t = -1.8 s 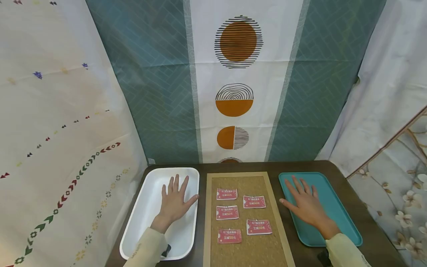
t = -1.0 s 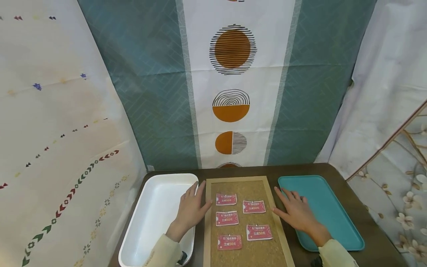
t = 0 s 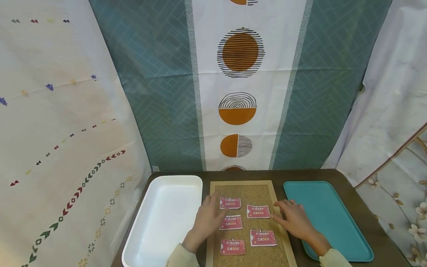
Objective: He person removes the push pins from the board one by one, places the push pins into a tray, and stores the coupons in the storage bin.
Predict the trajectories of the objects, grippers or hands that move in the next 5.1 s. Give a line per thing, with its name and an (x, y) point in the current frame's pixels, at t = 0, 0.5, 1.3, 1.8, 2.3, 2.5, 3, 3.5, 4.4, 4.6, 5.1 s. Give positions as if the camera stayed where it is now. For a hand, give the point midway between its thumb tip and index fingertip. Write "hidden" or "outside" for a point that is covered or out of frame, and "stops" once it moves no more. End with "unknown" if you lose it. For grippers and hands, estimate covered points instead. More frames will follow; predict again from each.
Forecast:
left hand: (221, 200) (229, 203) (236, 212) (240, 218) (247, 222) (249, 226) (251, 231) (255, 234) stops
right hand: (271, 211) (269, 214) (264, 222) (261, 227) (260, 228) (259, 230) (260, 232) stops

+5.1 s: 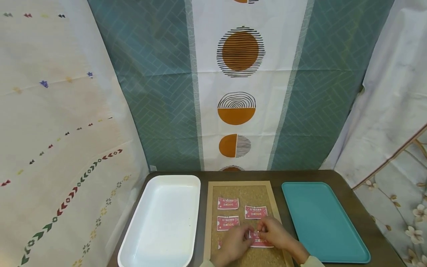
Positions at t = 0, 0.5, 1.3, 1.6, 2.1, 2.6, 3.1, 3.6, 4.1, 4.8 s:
pink coupon: (260, 240) (259, 240) (259, 240) (260, 240) (260, 240) (260, 240) (261, 239) (259, 235) (256, 232) (252, 229)
small push pin: (259, 231) (259, 230) (259, 230) (259, 230) (259, 230) (259, 230) (259, 227) (262, 223) (265, 222) (268, 221)
left hand: (252, 237) (252, 237) (252, 236) (252, 237) (252, 237) (251, 236) (251, 236) (249, 231) (247, 229) (242, 226)
right hand: (258, 234) (258, 234) (257, 234) (257, 234) (258, 234) (258, 234) (258, 230) (260, 226) (262, 224) (266, 223)

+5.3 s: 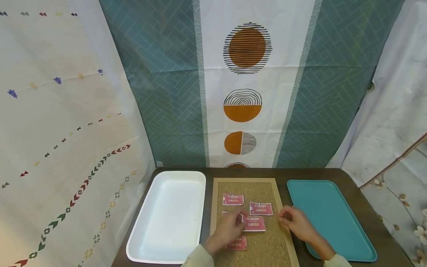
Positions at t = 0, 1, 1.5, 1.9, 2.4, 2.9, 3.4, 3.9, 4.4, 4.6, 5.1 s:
pink coupon: (254, 223) (250, 215) (246, 210) (241, 207) (232, 202) (226, 200) (219, 196) (214, 196) (206, 197) (202, 199) (194, 201)
small push pin: (280, 218) (284, 217) (286, 215) (289, 217) (292, 216) (295, 215) (295, 215) (300, 216) (304, 219) stops
left hand: (245, 221) (242, 212) (237, 207) (233, 205) (224, 200) (217, 198) (211, 195) (204, 195) (196, 196) (193, 198) (184, 201)
right hand: (277, 219) (283, 219) (285, 218) (287, 219) (290, 219) (294, 218) (295, 218) (299, 218) (304, 222) stops

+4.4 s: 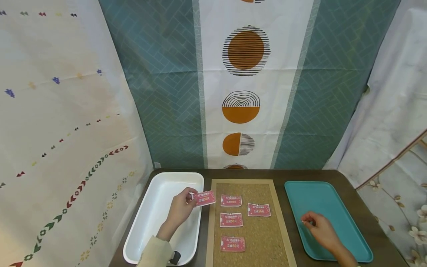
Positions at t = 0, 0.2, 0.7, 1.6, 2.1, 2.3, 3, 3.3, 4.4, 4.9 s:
pink coupon: (204, 198) (201, 200) (192, 202) (184, 211) (183, 216) (183, 219) (186, 221) stops
small push pin: (302, 220) (302, 221) (302, 221) (305, 226) (307, 228) (307, 228) (307, 229) (308, 229) hidden hidden
left hand: (195, 197) (191, 199) (182, 202) (175, 210) (174, 215) (174, 217) (173, 218) (175, 214) (212, 201) (223, 202)
right hand: (301, 223) (301, 223) (302, 224) (305, 228) (306, 230) (306, 230) (306, 231) (306, 231) (294, 215) (285, 208)

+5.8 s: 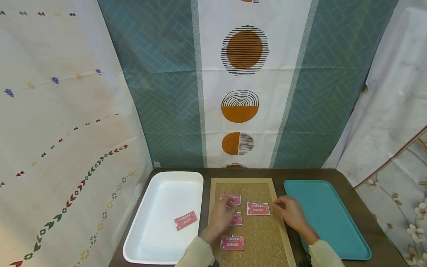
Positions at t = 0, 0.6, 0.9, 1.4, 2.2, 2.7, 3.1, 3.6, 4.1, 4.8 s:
left hand: (234, 205) (239, 207) (242, 207) (246, 207) stops
right hand: (272, 205) (266, 205) (263, 204) (259, 204) (256, 205) stops

